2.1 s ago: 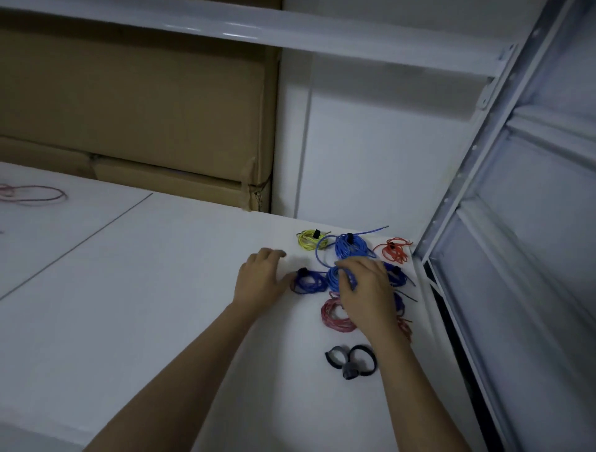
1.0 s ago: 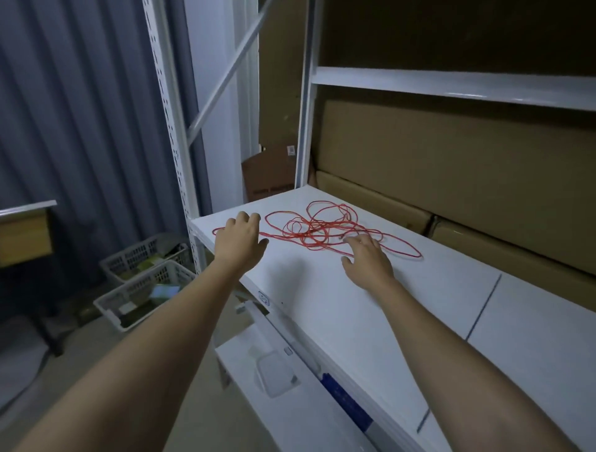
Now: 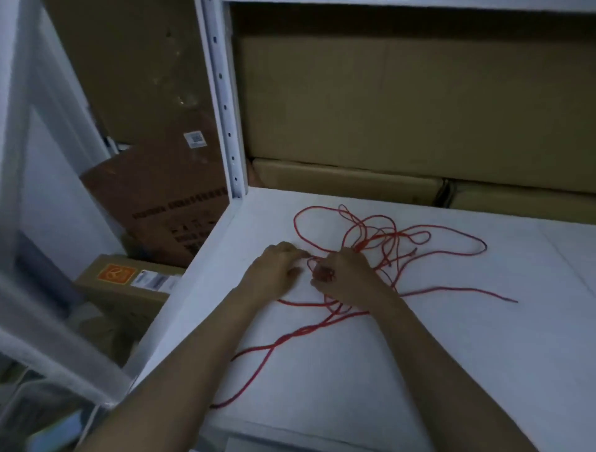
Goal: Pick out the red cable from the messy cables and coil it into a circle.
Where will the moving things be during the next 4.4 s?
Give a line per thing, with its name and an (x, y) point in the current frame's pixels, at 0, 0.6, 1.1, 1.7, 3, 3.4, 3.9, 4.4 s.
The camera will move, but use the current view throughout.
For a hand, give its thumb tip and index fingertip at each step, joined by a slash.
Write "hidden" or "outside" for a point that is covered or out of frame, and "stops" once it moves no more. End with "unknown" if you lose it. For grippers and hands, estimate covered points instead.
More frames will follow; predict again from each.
tangled red cable: (359, 261) (352, 267) (347, 264) (344, 264) (355, 250) (347, 245) (345, 260) (342, 259)
left hand: (302, 268)/(311, 255) (330, 219)/(321, 237) (313, 208)/(323, 215) (316, 244)/(318, 236) (305, 190)/(316, 200) (317, 183)/(326, 195) (302, 176)/(318, 171) (281, 158)/(295, 161)
right hand: (309, 278)/(313, 276) (346, 225)/(338, 227) (337, 204)/(345, 219) (349, 209)/(355, 200) (350, 187)/(347, 189) (337, 189)/(334, 188) (317, 213)/(314, 208) (322, 220)/(319, 216)

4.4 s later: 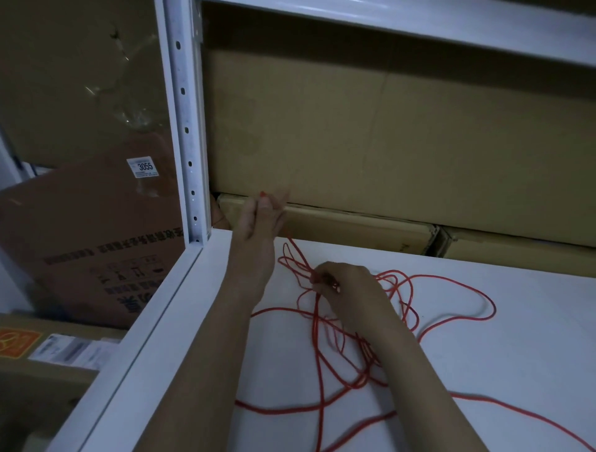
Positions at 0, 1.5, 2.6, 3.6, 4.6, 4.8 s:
tangled red cable: (331, 322) (340, 310) (347, 287) (363, 322) (349, 316) (339, 317)
left hand: (267, 197)/(286, 202) (310, 219)/(321, 240) (291, 199)/(307, 226) (263, 188)/(280, 196) (328, 233)/(329, 263) (293, 202)/(309, 232)
right hand: (315, 278)/(309, 272) (327, 248)/(324, 225) (370, 219)/(364, 224) (335, 266)/(311, 245) (347, 239)/(348, 230) (325, 265)/(321, 247)

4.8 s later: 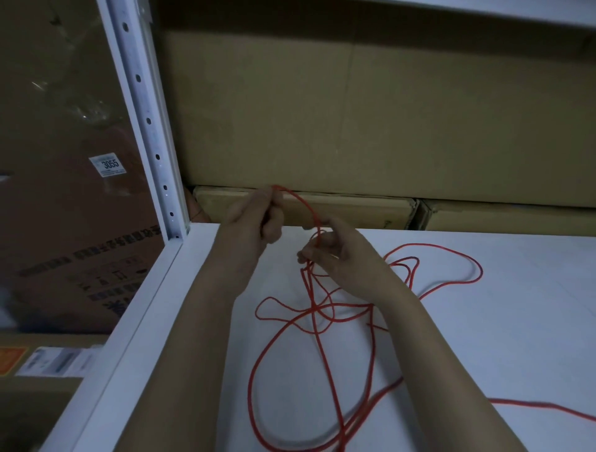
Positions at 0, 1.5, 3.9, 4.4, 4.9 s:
tangled red cable: (321, 298) (347, 301) (355, 295) (347, 304) (350, 305)
left hand: (265, 187)/(281, 215) (291, 218)/(298, 241) (289, 234)/(284, 222) (305, 270)/(292, 243) (314, 260)/(301, 275)
right hand: (305, 248)/(300, 230) (326, 222)/(316, 222) (297, 271)/(290, 267) (301, 269)/(316, 264) (310, 261)/(319, 251)

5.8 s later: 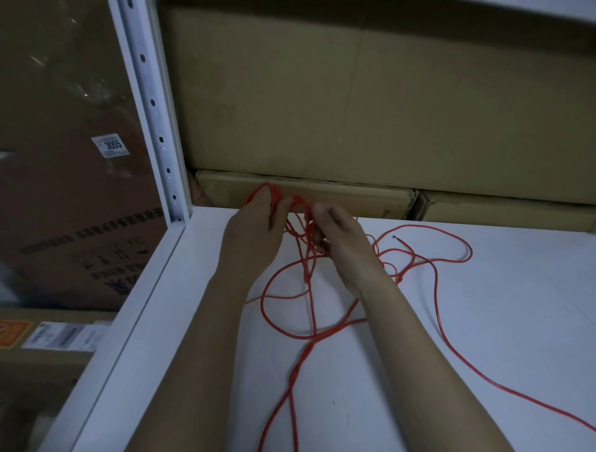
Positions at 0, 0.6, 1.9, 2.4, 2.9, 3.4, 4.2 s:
tangled red cable: (310, 261) (310, 248) (308, 248) (318, 248) (317, 251) (312, 250) (312, 248)
left hand: (288, 197)/(279, 212) (303, 207)/(286, 224) (292, 199)/(279, 218) (301, 208)/(283, 227) (298, 209)/(285, 216) (291, 207)/(275, 223) (298, 198)/(299, 218)
right hand: (311, 206)/(305, 221) (318, 216)/(318, 213) (309, 216)/(305, 204) (333, 209)/(329, 207) (322, 231)/(323, 222) (318, 232)/(313, 227) (308, 221)/(306, 215)

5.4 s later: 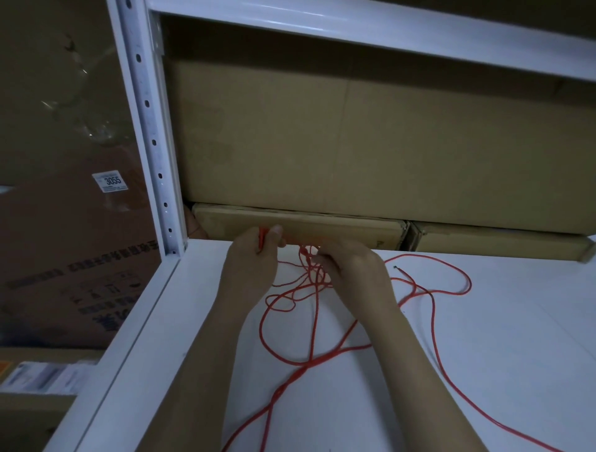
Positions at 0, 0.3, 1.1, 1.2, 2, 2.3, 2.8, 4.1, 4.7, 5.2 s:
tangled red cable: (309, 284) (307, 288) (319, 283) (321, 282) (303, 299) (298, 292) (302, 280) (300, 268) (293, 280) (328, 288)
left hand: (272, 220)/(282, 242) (281, 221)/(289, 244) (266, 223)/(275, 245) (280, 227)/(285, 250) (299, 252)/(290, 265) (294, 242)/(278, 263) (285, 244)/(276, 256) (262, 241)/(253, 259) (265, 246)/(257, 261) (305, 248)/(287, 263)
right hand: (318, 260)/(319, 261) (306, 258)/(313, 251) (337, 252)/(337, 256) (339, 248)/(337, 252) (325, 242)/(324, 254) (316, 257)/(314, 256) (348, 243)/(352, 239) (357, 256)/(367, 254) (332, 248)/(335, 254) (375, 292)/(355, 261)

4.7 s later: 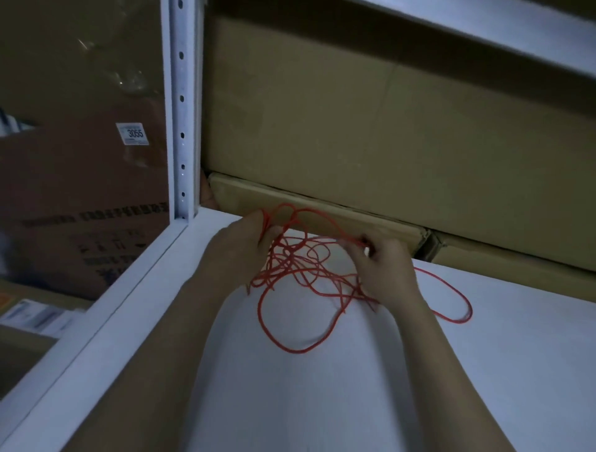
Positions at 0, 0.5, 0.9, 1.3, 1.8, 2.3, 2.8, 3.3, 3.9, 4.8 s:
tangled red cable: (300, 264) (336, 278) (379, 310) (389, 342) (392, 323) (375, 320) (357, 347) (370, 292) (371, 324) (364, 282)
left hand: (277, 223)/(266, 237) (319, 229)/(297, 242) (366, 251)/(341, 262) (394, 225)/(346, 240) (383, 133)/(335, 172) (269, 174)/(255, 202) (326, 198)/(311, 225) (226, 171)/(224, 205) (313, 180)/(307, 212) (308, 145)/(317, 175)
right hand: (347, 238)/(348, 245) (384, 293)/(368, 257) (389, 264)/(370, 270) (387, 265)/(360, 265) (392, 207)/(401, 217) (440, 270)/(434, 281) (344, 290)/(325, 285) (427, 246)/(420, 263) (345, 273)/(341, 272) (345, 256)/(339, 229)

